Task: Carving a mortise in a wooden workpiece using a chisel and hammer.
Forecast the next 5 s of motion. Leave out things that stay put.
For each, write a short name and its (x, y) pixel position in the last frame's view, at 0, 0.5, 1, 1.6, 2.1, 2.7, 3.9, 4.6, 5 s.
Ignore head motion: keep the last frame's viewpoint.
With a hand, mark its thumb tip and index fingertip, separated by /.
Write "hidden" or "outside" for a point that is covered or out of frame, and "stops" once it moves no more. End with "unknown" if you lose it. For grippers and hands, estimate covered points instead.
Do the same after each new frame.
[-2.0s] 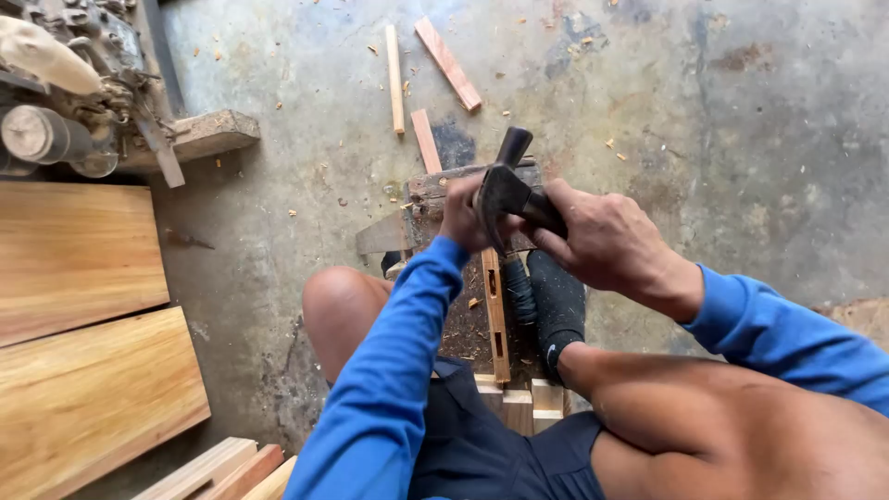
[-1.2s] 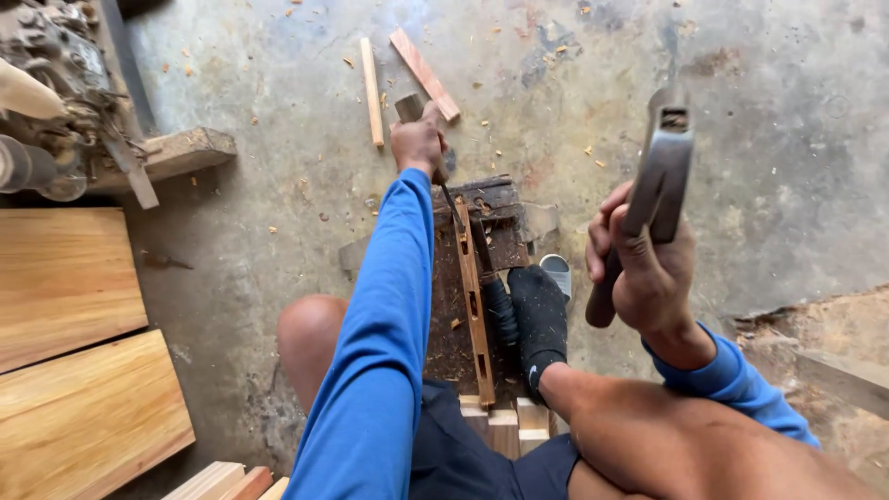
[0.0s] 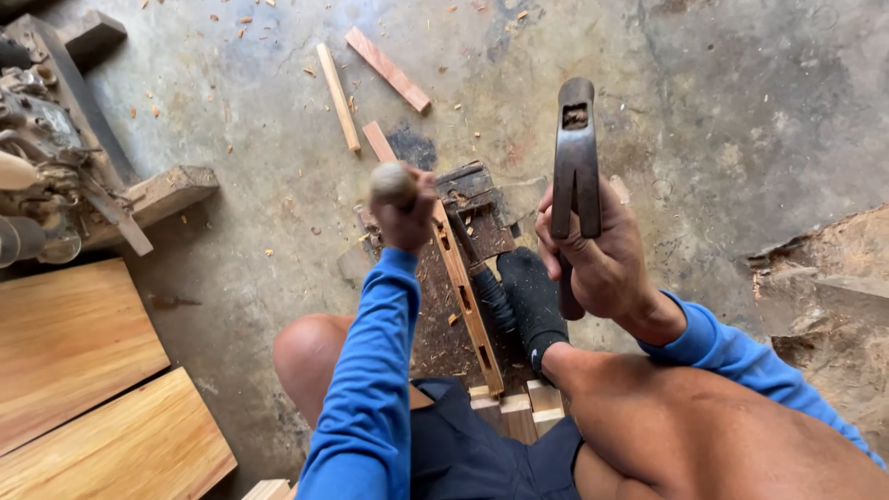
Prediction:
claw hammer with dark handle: (574, 187) (609, 192) (615, 182) (586, 196) (556, 194) (546, 192) (590, 199) (499, 222) (485, 225)
narrow chisel with wooden handle: (406, 201) (418, 159) (391, 196) (345, 229) (353, 255) (368, 259) hidden hidden hidden
wide chisel with black wrapped handle: (486, 285) (486, 285) (486, 285) (486, 285) (486, 285) (486, 285) (387, 227) (407, 235) (410, 241)
left hand: (429, 177)/(419, 176) (434, 116)/(427, 122) (385, 160)/(391, 163) (388, 206)/(367, 201) (423, 231)/(412, 210) (413, 220)/(387, 226) (403, 223)/(400, 206) (430, 225)/(413, 219) (432, 225)/(417, 219)
right hand: (563, 222)/(546, 204) (610, 199)/(578, 200) (614, 178)/(583, 188) (576, 196)/(561, 204) (544, 195)/(533, 205) (532, 195)/(524, 204) (571, 202)/(565, 207) (481, 233)/(481, 233) (470, 248)/(479, 236)

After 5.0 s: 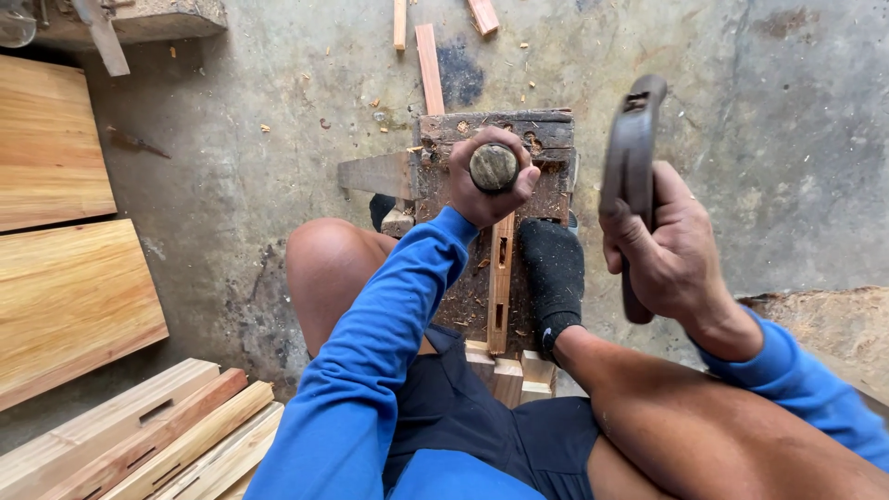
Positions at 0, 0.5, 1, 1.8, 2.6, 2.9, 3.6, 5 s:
claw hammer with dark handle: (633, 187) (546, 196) (637, 238) (642, 187) (615, 249) (635, 243) (618, 205) (666, 181)
wide chisel with black wrapped handle: (495, 175) (498, 186) (527, 174) (445, 149) (511, 200) (523, 204) (478, 170) (534, 118)
left hand: (535, 166)/(523, 152) (548, 180)/(533, 157) (563, 179)/(548, 159) (479, 146)/(467, 131) (543, 204)/(538, 195) (557, 216)/(561, 185) (516, 178)/(509, 166) (584, 128)/(565, 92)
right hand: (609, 207)/(611, 197) (552, 238)/(577, 197) (604, 250)/(635, 234) (637, 224)/(646, 214) (594, 272)/(616, 240) (605, 282)/(629, 230) (605, 244)/(633, 226) (646, 211)/(645, 217)

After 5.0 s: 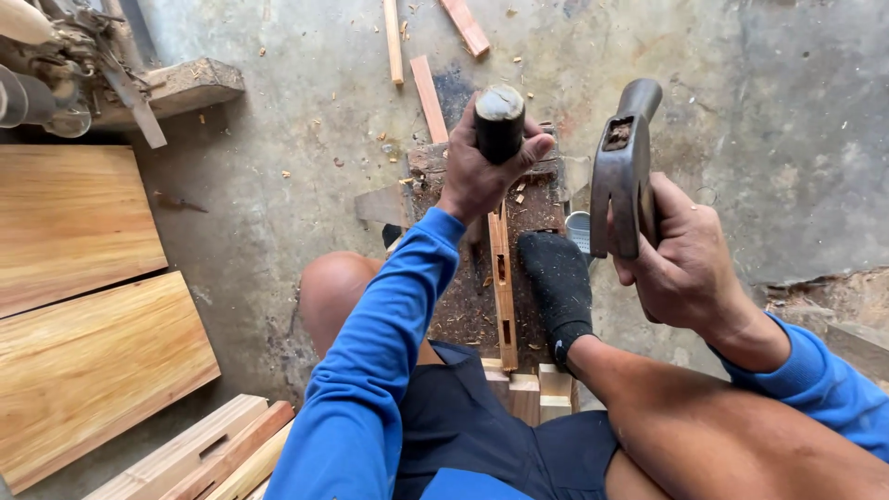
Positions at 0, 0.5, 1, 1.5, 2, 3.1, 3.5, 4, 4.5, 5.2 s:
claw hammer with dark handle: (628, 187) (622, 185) (603, 174) (559, 170) (575, 181) (598, 158) (565, 229) (527, 222) (541, 202) (590, 205)
wide chisel with black wrapped handle: (499, 142) (514, 143) (528, 155) (508, 156) (477, 146) (512, 167) (493, 201) (491, 189) (489, 177) (500, 189)
left hand: (547, 144)/(526, 112) (558, 145)/(544, 112) (565, 162)/(558, 125) (550, 175)/(543, 133) (524, 149)/(505, 130) (551, 187)/(544, 149) (526, 207)/(521, 180) (535, 208)/(523, 180) (532, 207)/(528, 171) (540, 190)/(525, 175)
right hand: (611, 220)/(615, 224) (604, 223)/(609, 227) (582, 203)/(595, 181) (560, 214)/(588, 194) (568, 218)/(597, 211) (585, 208)/(613, 189) (553, 265)/(577, 220) (536, 258)/(569, 229) (545, 247)/(580, 208) (576, 251)/(608, 208)

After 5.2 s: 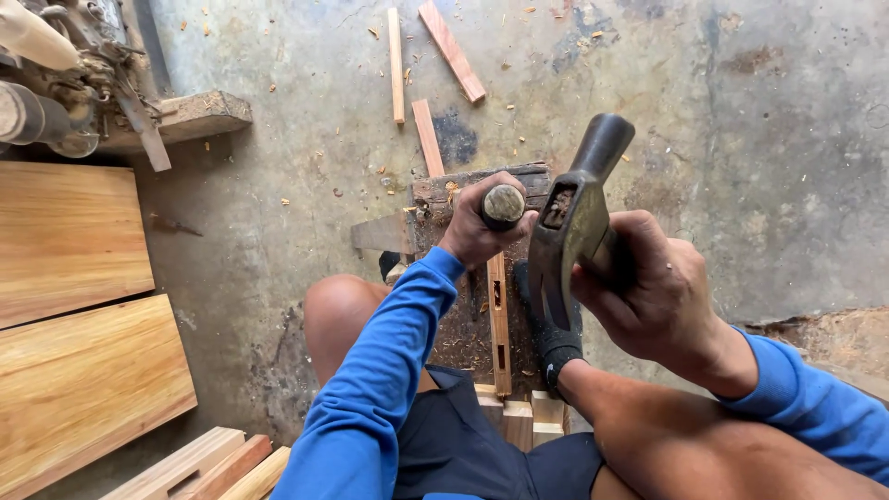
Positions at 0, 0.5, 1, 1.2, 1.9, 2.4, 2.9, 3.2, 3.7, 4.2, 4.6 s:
claw hammer with dark handle: (583, 229) (548, 256) (604, 210) (628, 208) (588, 215) (548, 316) (554, 285) (533, 263) (597, 253) (550, 227) (694, 219)
wide chisel with black wrapped handle: (500, 214) (494, 231) (466, 185) (457, 172) (484, 217) (476, 221) (480, 226) (484, 229) (511, 222) (502, 206) (551, 211)
left hand: (536, 216)/(523, 202) (528, 234)/(524, 216) (509, 185)/(495, 179) (468, 176)/(457, 138) (529, 218)/(513, 206) (516, 214)/(501, 206) (518, 218)/(505, 211) (519, 210)/(512, 200) (550, 227)/(538, 204) (532, 201)/(529, 180) (584, 245)/(595, 199)
right hand: (571, 269)/(599, 232) (550, 290)/(578, 251) (594, 246)/(604, 235) (608, 238)/(623, 240) (585, 251)/(590, 241) (561, 323)/(568, 275) (555, 308)/(569, 258) (539, 288)/(564, 255) (575, 272)/(590, 246) (554, 269)/(589, 249) (638, 240)/(652, 238)

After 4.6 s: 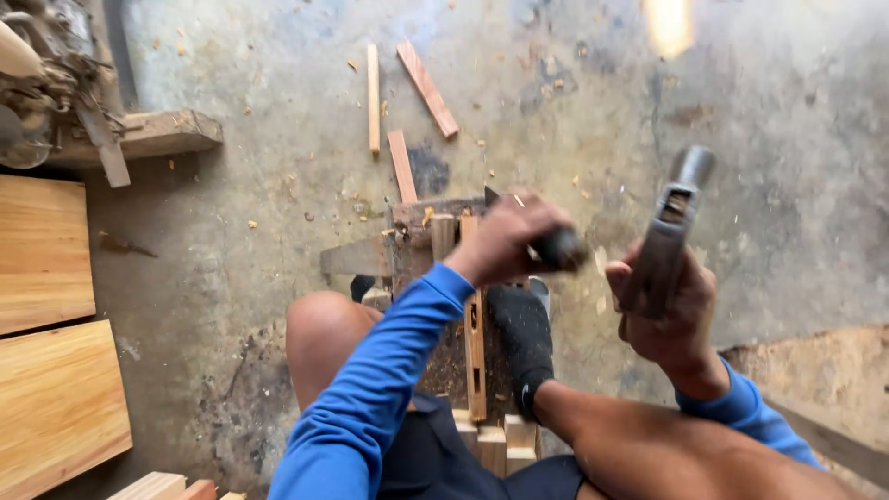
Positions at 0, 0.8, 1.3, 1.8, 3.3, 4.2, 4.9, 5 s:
claw hammer with dark handle: (664, 247) (692, 258) (660, 259) (609, 244) (530, 98) (581, 155) (518, 151) (518, 116)
narrow chisel with wooden handle: (443, 250) (443, 250) (459, 271) (472, 176) (499, 153) (469, 144) (506, 169) (509, 155)
wide chisel with black wrapped handle: (539, 236) (510, 267) stops
left hand: (564, 270)/(576, 228) (529, 294)/(534, 288) (458, 236)/(424, 222) (464, 149)/(438, 133) (505, 138)/(482, 126) (479, 171)/(465, 169) (514, 167)/(498, 155) (512, 158)/(494, 152)
right hand: (616, 265)/(628, 264) (651, 272)/(652, 271) (623, 272)/(625, 270) (578, 264)/(585, 264) (516, 110)/(536, 111) (559, 151)/(569, 162) (525, 166)/(534, 154) (529, 164)/(549, 153)

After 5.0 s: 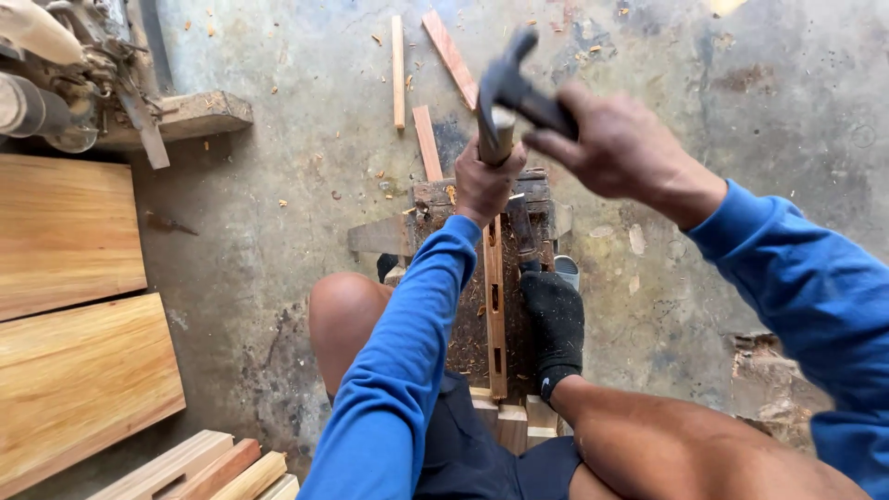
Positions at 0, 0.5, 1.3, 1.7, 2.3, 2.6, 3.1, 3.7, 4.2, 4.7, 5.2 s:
claw hammer with dark handle: (528, 100) (530, 105) (543, 122) (604, 193) (590, 206) (579, 215) (534, 221) (617, 231) (625, 240) (616, 250) (604, 254)
narrow chisel with wooden handle: (493, 156) (492, 143) (513, 235) (466, 232) (493, 228) (497, 233) (489, 233) (499, 334) (504, 320) (483, 319) (495, 332)
left hand: (525, 144)/(507, 138) (522, 134)/(506, 133) (519, 208)/(532, 203) (504, 222)/(487, 217) (530, 218)/(513, 213) (534, 220)/(518, 213) (518, 228)/(510, 201) (533, 346)/(520, 355) (520, 359)/(479, 311) (481, 346)/(484, 324) (499, 361)/(483, 336)
right hand: (540, 152)/(563, 139) (525, 111)/(537, 100) (532, 161)/(542, 140) (575, 217)/(587, 195) (562, 239)/(574, 213) (547, 259)/(568, 213) (556, 269)/(566, 241) (588, 283)/(604, 264) (590, 284)/(598, 247) (581, 280)/(594, 269) (573, 285)/(583, 267)

